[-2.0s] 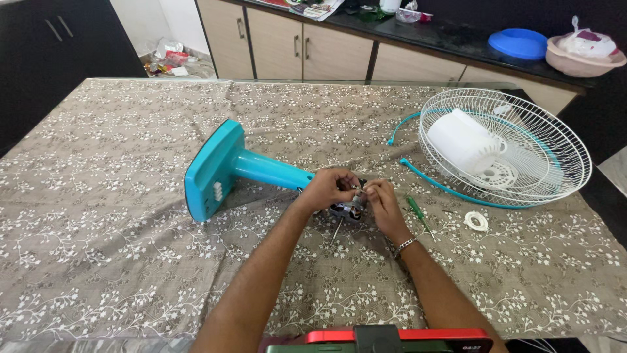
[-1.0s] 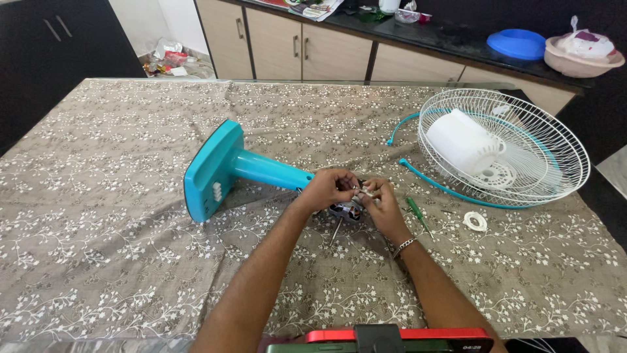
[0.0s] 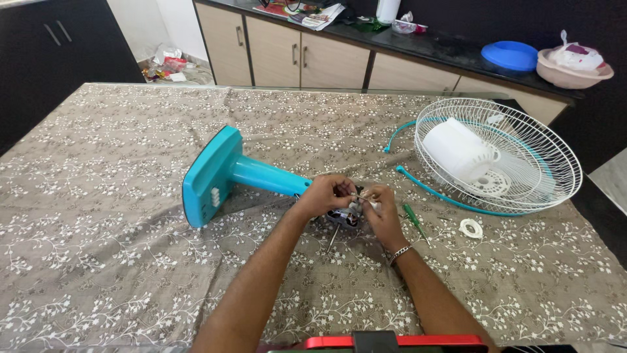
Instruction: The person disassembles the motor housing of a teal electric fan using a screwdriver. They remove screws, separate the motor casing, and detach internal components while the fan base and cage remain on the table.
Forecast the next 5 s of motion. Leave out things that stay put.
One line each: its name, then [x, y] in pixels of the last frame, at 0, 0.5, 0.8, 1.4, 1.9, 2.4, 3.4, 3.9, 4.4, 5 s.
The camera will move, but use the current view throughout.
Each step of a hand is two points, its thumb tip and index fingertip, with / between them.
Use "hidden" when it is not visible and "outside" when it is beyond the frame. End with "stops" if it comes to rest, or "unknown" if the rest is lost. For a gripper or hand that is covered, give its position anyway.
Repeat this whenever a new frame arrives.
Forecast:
teal fan base and stand: [232, 173] [232, 173] [232, 173] [232, 173] [232, 173] [232, 173] [231, 174] [233, 176] [232, 175] [227, 188]
green-handled screwdriver: [414, 221] [414, 221] [414, 221] [414, 221] [414, 221] [414, 221] [413, 222] [409, 209] [419, 206] [373, 202]
left hand: [352, 200]/[352, 193] [352, 201]/[351, 195] [352, 202]/[353, 196] [355, 201]/[354, 194] [354, 195]/[357, 180] [286, 183]/[289, 190] [279, 190]/[269, 197] [283, 184]/[285, 187] [289, 180]/[286, 179] [302, 212]/[292, 184]
right hand: [365, 203]/[368, 197] [362, 199]/[362, 200] [366, 198]/[361, 209] [364, 200]/[364, 198] [378, 192]/[379, 190] [429, 200]/[434, 202] [406, 210]/[422, 217] [407, 216]/[413, 214] [397, 215]/[415, 213] [354, 222]/[368, 201]

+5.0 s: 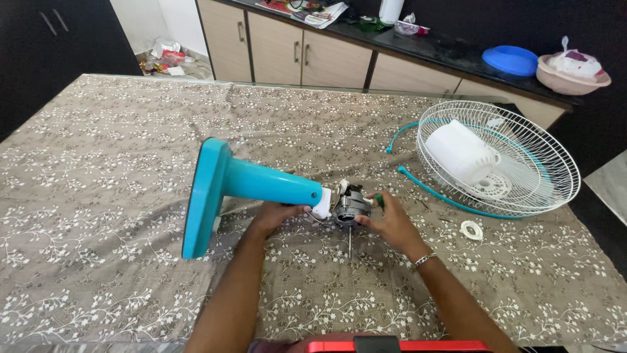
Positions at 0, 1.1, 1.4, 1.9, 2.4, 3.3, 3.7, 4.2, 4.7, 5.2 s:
teal fan base and stand: [231, 183] [225, 186] [226, 184] [232, 171] [228, 173] [245, 157] [250, 156] stops
green-handled screwdriver: [378, 201] [323, 210] [323, 209] [327, 208] [324, 207] [325, 200] [326, 200] [329, 203] stops
left hand: [305, 209]/[296, 181] [295, 206]/[292, 192] [293, 206]/[289, 196] [295, 209]/[300, 195] [295, 199]/[300, 191] [296, 212]/[298, 206] [293, 209]/[296, 203] [292, 206]/[302, 197] [293, 206]/[299, 194] [289, 203]/[296, 194]
right hand: [358, 221]/[372, 200] [313, 225]/[327, 210] [312, 226]/[327, 207] [313, 228]/[328, 207] [315, 221]/[326, 203] [319, 206]/[322, 195] [314, 224]/[324, 195] [317, 216]/[322, 198] [317, 231]/[323, 199] [315, 231]/[322, 200]

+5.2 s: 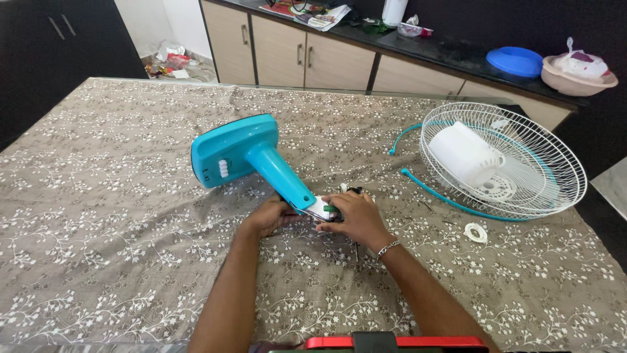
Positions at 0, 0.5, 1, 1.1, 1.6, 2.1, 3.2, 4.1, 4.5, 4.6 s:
green-handled screwdriver: [330, 208] [331, 208] [327, 205] [327, 202] [329, 188] [323, 178] [320, 179] [368, 195] [429, 182] [438, 189]
small white plastic pin: hidden hidden hidden hidden hidden hidden hidden [353, 171] [411, 186] [424, 195]
left hand: [292, 205]/[298, 197] [297, 208]/[303, 199] [302, 207]/[303, 192] [305, 207]/[300, 188] [307, 198]/[294, 181] [312, 207]/[296, 191] [310, 204]/[302, 185] [344, 181]/[352, 164] [349, 229]/[367, 176] [344, 232]/[362, 176]
right hand: [318, 234]/[325, 202] [318, 232]/[325, 202] [314, 225]/[324, 197] [315, 221]/[327, 197] [315, 195]/[329, 192] [314, 179]/[323, 180] [310, 183]/[304, 169] [368, 165]/[355, 171] [415, 180]/[407, 174] [425, 191]/[423, 188]

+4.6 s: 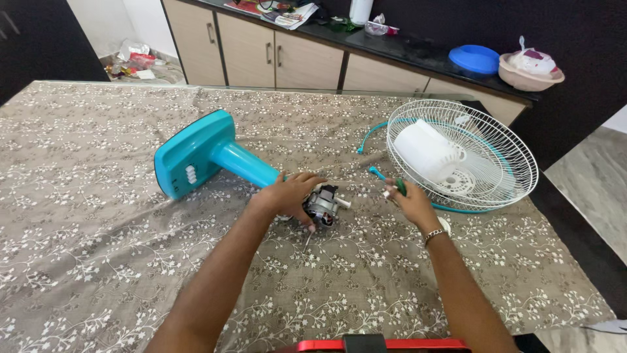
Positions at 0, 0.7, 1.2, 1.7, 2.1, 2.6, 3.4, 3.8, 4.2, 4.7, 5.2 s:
teal fan base and stand: [217, 154] [215, 155] [207, 158] [158, 182] [167, 188] stops
metal fan motor with white bracket: [322, 204] [318, 205] [316, 206] [315, 206] [313, 207] [310, 202] [309, 203] [311, 204] stops
green-handled screwdriver: [401, 187] [398, 199] [325, 212] [324, 211] [323, 211] [307, 240] [292, 237] [301, 243] [304, 246] [347, 181] [338, 189]
small white plastic pin: [386, 194] [392, 202] [398, 209] stops
left hand: [308, 235]/[325, 178] [242, 164]/[229, 170] [261, 171]/[253, 169] [223, 178]/[209, 178] [232, 203]/[190, 203] [277, 225]/[280, 212] [269, 200]/[275, 185] [286, 219]/[291, 184] [286, 216]/[290, 185] [284, 212]/[301, 181] [287, 216]/[295, 185]
right hand: [388, 190]/[387, 188] [381, 202]/[387, 200] [305, 225]/[317, 190] [305, 225]/[320, 194] [306, 229]/[315, 193] [305, 241]/[296, 235] [301, 238]/[289, 228] [309, 240]/[298, 232] [299, 254]/[296, 237] [328, 183]/[334, 174] [323, 186]/[323, 190]

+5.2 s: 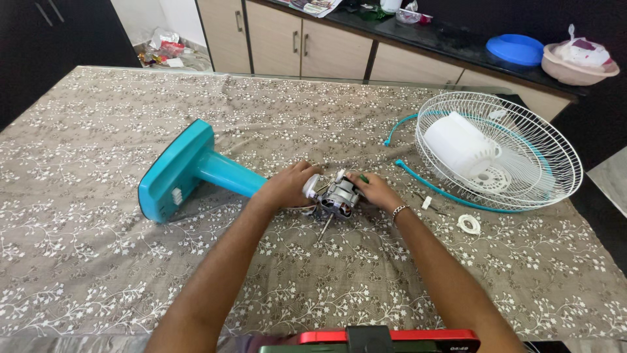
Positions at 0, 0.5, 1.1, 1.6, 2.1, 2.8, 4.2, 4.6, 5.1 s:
metal fan motor with white bracket: [339, 196] [334, 196] [341, 195] [339, 203] [336, 203] [337, 206] stops
green-handled screwdriver: [363, 179] [366, 183] [381, 194] [393, 190] [378, 189] [376, 201] [380, 206] [380, 208] [376, 203]
left hand: [312, 204]/[321, 173] [309, 202]/[314, 174] [345, 204]/[341, 177] [359, 190]/[359, 183] [354, 192]/[353, 185] stops
right hand: [349, 176]/[348, 180] [351, 179]/[352, 187] [370, 189]/[365, 198] [406, 176]/[395, 187] [384, 191]/[381, 189] [381, 203]/[375, 206] [373, 205]/[371, 194] [374, 204]/[373, 197] [371, 210]/[372, 198]

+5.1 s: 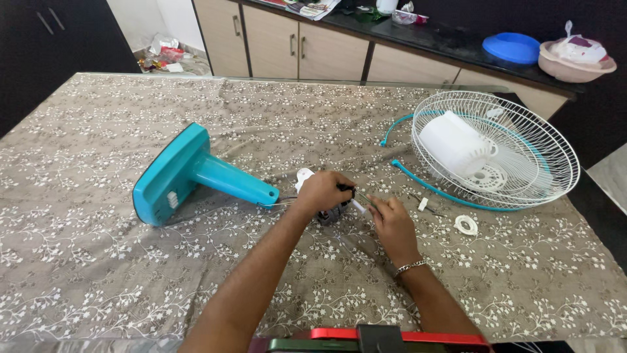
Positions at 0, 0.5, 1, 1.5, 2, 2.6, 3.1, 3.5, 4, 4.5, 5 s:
green-handled screwdriver: [372, 203] [375, 206] [371, 207] [364, 199] [366, 200] [362, 198] [366, 197] [368, 194] [366, 199] [371, 201] [360, 195]
right hand: [368, 210]/[368, 198] [378, 200]/[367, 204] [375, 202]/[360, 205] [370, 200]/[360, 205] [365, 206]/[366, 199] [364, 195]/[359, 202] [364, 198]/[360, 197] [366, 194]/[360, 197] [368, 193]/[359, 203] [366, 192]/[357, 197] [356, 197]/[357, 193]

